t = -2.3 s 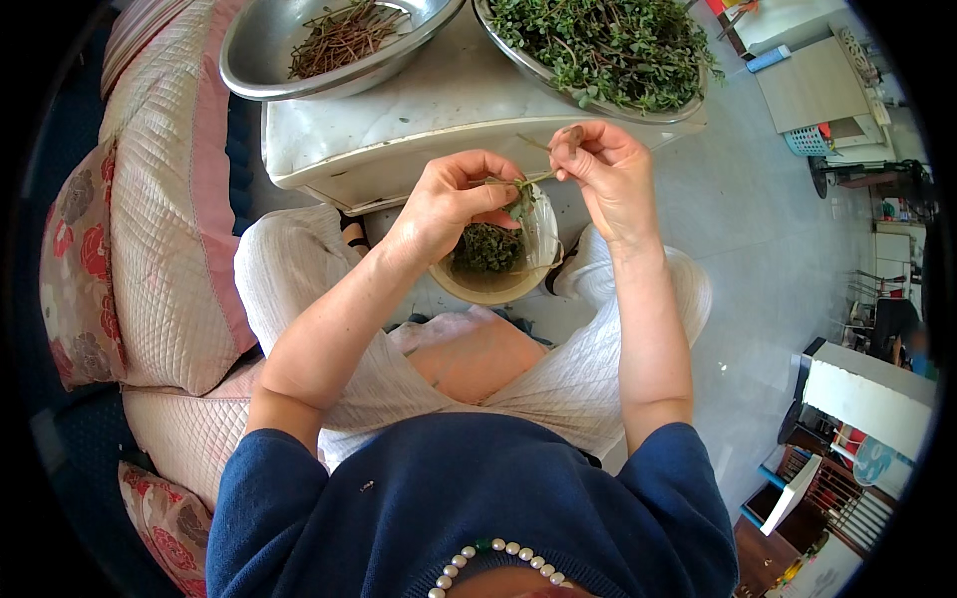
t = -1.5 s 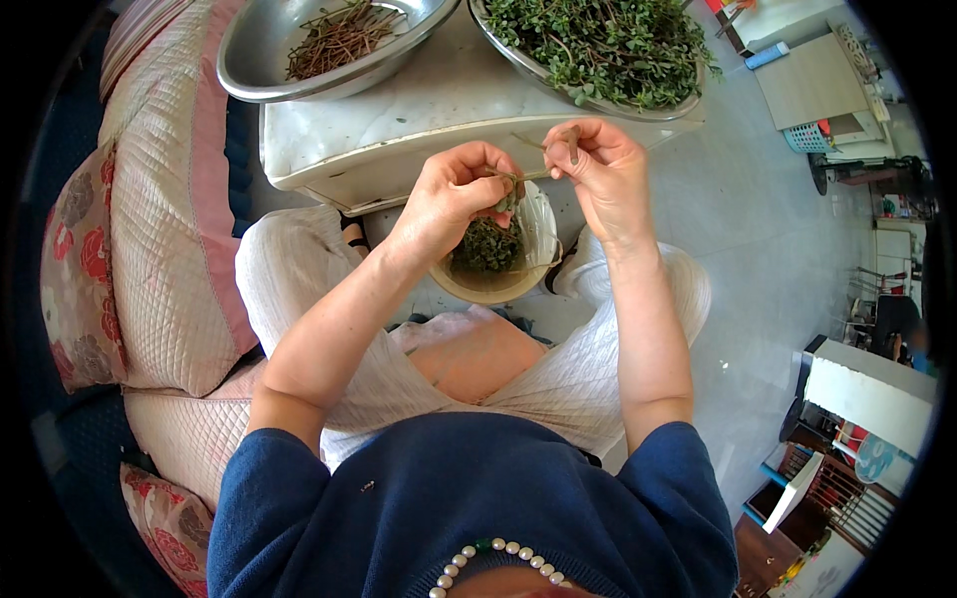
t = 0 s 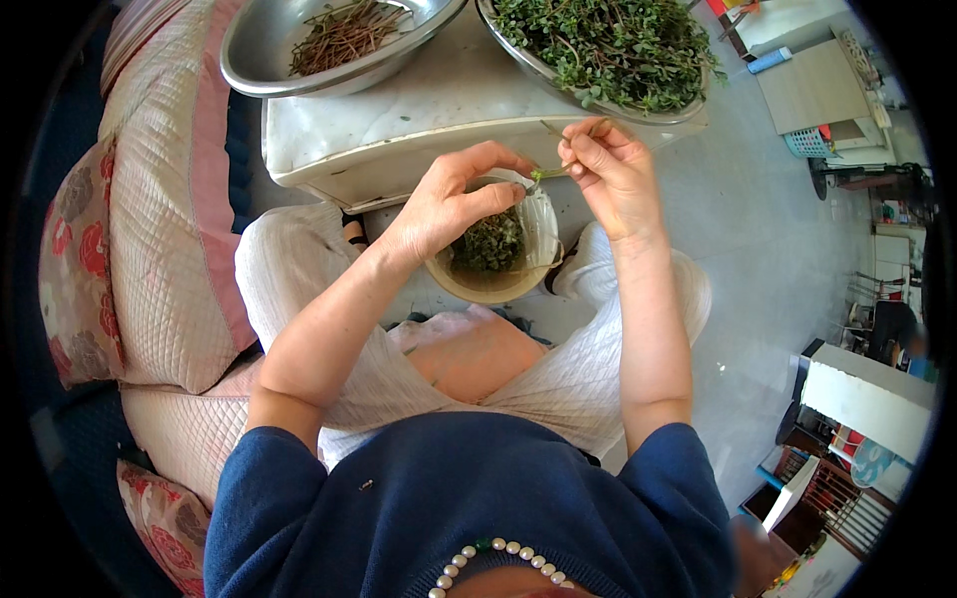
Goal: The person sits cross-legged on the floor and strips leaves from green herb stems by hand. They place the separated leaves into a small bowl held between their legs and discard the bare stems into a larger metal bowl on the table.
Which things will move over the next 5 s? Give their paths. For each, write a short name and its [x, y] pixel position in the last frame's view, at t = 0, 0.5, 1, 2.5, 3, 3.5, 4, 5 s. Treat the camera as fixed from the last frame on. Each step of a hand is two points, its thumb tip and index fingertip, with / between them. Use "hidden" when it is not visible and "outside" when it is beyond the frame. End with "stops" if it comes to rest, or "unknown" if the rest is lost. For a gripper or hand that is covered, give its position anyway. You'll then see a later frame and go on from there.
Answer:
thin herb stem with few leaves: [550, 170] [535, 176] [531, 172] [549, 180] [520, 164] [525, 176] [525, 183] [539, 163]
left hand: [514, 194]/[528, 176] [511, 190]/[520, 176] [496, 176]/[497, 169] [477, 175]/[478, 170] [514, 195]/[519, 191] [507, 189]/[515, 187] [512, 175]/[521, 183] [516, 184]/[525, 188]
right hand: [579, 141]/[575, 132] [565, 146]/[563, 138] [557, 151]/[558, 140] [563, 145]/[559, 141] [524, 164]/[527, 166] [528, 161]/[529, 160] [537, 157]/[538, 146] [549, 147]/[550, 147]

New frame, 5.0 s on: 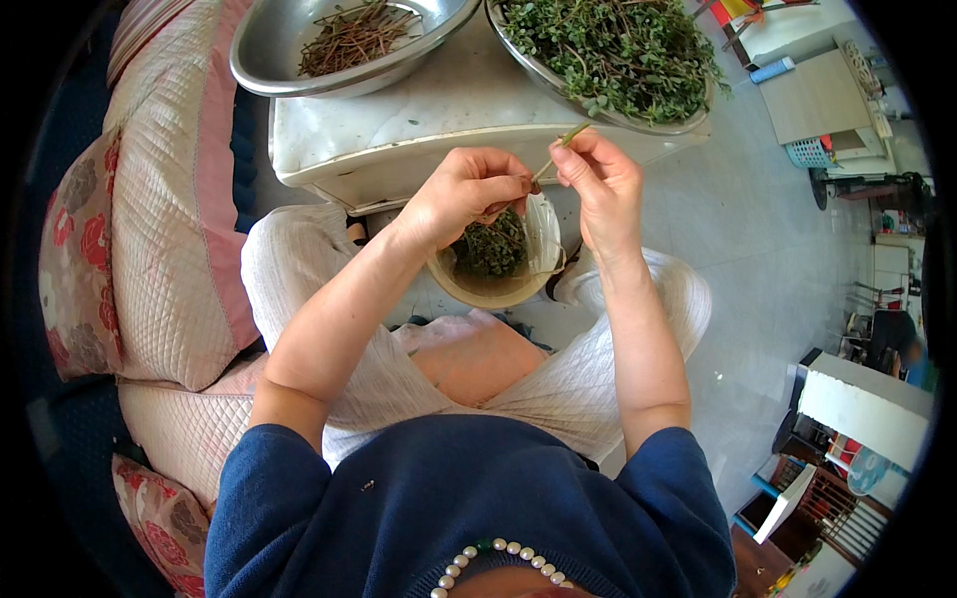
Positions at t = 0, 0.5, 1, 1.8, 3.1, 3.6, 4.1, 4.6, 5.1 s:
long branching leafy herb sprig: hidden hidden hidden hidden outside outside outside [658, 143] [532, 228]
left hand: [522, 187]/[531, 191] [521, 179]/[526, 187] [523, 173]/[529, 182] [320, 11]/outside [397, 86]/[408, 72] [418, 95]/[429, 82] [434, 105]/[448, 94] [451, 118]/[464, 113] [479, 148]/[502, 166]
right hand: [556, 152]/[557, 152] [572, 145]/[571, 148] [580, 145]/[581, 151] [553, 168]/[555, 165] outside outside unknown

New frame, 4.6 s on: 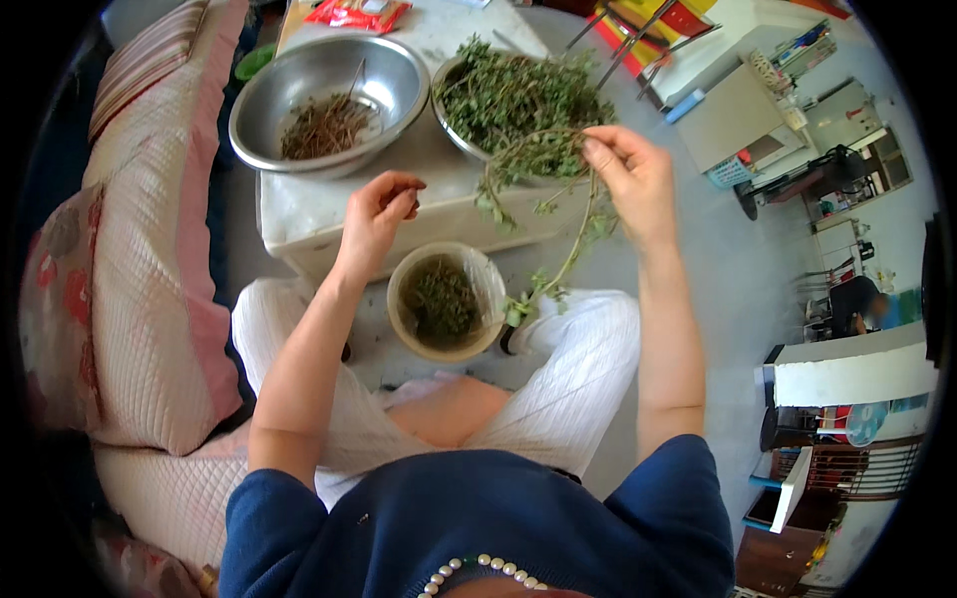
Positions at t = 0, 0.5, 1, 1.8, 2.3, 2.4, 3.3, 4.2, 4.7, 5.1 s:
long branching leafy herb sprig: [561, 187] [478, 272] [487, 271] [494, 273] [501, 265] [497, 269] [495, 276] [495, 279] [497, 289] [498, 280]
left hand: [409, 193]/[418, 189] [433, 214]/[450, 227] [461, 250]/[469, 262] [446, 248]/[450, 251] [465, 282]/[461, 238] [481, 264]/[479, 235] [466, 249]/[470, 236] [462, 257]/[469, 248] [457, 238]/[464, 239] [314, 118]/[312, 95]
right hand: [587, 145]/[583, 141] [493, 230]/[493, 230] [507, 240]/[508, 239] [509, 249]/[510, 245] [514, 238]/[516, 237] [505, 242]/[508, 241] [491, 250]/[495, 250] [496, 253]/[500, 253] [497, 249]/[499, 250] [503, 239]/[501, 240]

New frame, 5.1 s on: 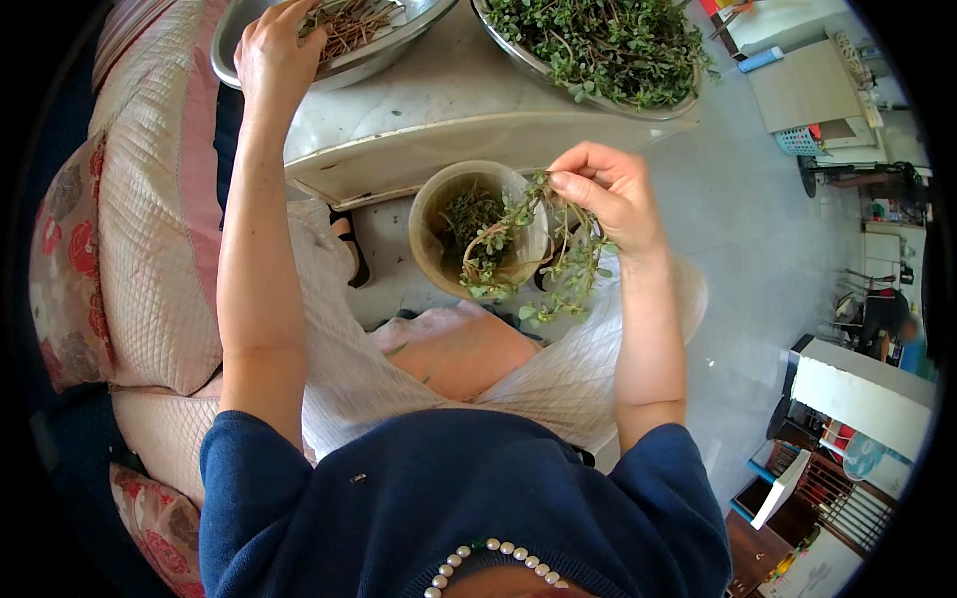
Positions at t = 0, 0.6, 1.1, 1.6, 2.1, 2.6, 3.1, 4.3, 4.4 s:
left hand: [315, 18]/outside [517, 195]/[528, 189] [508, 191]/[512, 188] [504, 200]/[508, 186] [512, 197]/[522, 200] [520, 191]/[520, 205] [507, 177]/[505, 188] [511, 192]/[516, 193] [510, 191]/[515, 193]
right hand: [558, 179]/[554, 179] [553, 184]/[550, 186] [555, 178]/[555, 184] [560, 174]/[557, 179] [551, 176]/[552, 179] [564, 168]/[557, 164] [560, 159]/[556, 156] [563, 174]/[556, 167] [565, 174]/[556, 168]

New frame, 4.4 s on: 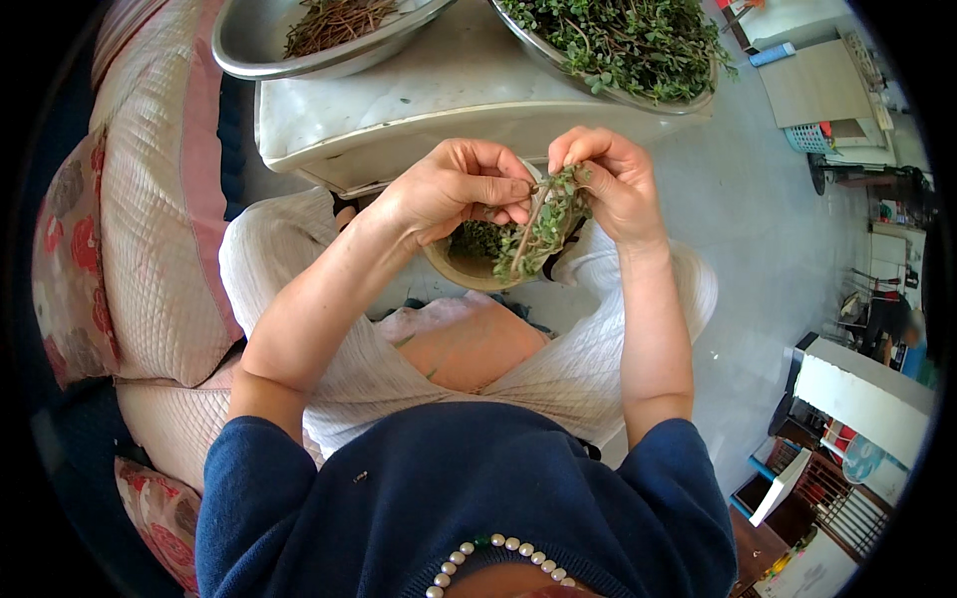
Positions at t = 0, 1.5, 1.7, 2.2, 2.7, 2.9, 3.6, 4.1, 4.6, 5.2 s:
long branching leafy herb sprig: [550, 212] [560, 212] [563, 215] [578, 210] [567, 208] [566, 207] [567, 199] [575, 192] [585, 188] [591, 185]
left hand: [522, 184]/[527, 186] [522, 204]/[531, 209] [519, 210]/[530, 217] [495, 203]/[511, 193] [513, 195]/[516, 183] [496, 194]/[507, 183] [535, 195]/[542, 197] [500, 174]/[513, 180] [513, 158]/[520, 171] [492, 178]/[505, 175]
right hand: [581, 169]/[571, 161] [599, 175]/[591, 170] [614, 175]/[600, 170] [593, 150]/[585, 141] [575, 149]/[569, 145] [576, 147]/[571, 146] [582, 139]/[573, 133] [592, 132]/[587, 127] [600, 127]/[598, 124] [607, 126]/[603, 122]

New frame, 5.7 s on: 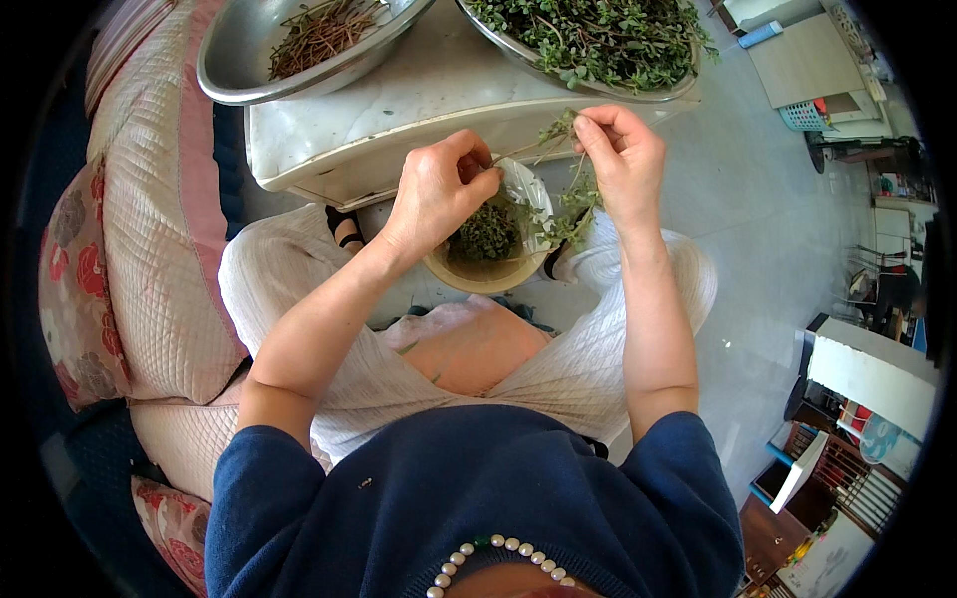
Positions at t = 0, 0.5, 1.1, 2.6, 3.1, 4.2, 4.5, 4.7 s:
long branching leafy herb sprig: [571, 179] [576, 181] [591, 178] [581, 177] [593, 170] [553, 186] [569, 189] [554, 199]
left hand: [494, 172]/[481, 164] [480, 178]/[484, 168] [498, 183]/[517, 188] [490, 154]/[510, 177] [492, 189]/[501, 199] [481, 156]/[491, 158] [380, 44]/[392, 19] [292, 17]/outside
right hand: [580, 120]/[579, 119] [588, 120]/[586, 116] [606, 113]/[604, 108] [593, 116]/[591, 111] [614, 111]/[612, 103] [557, 131]/[553, 129] [574, 125]/[569, 121] [559, 129]/[554, 125]

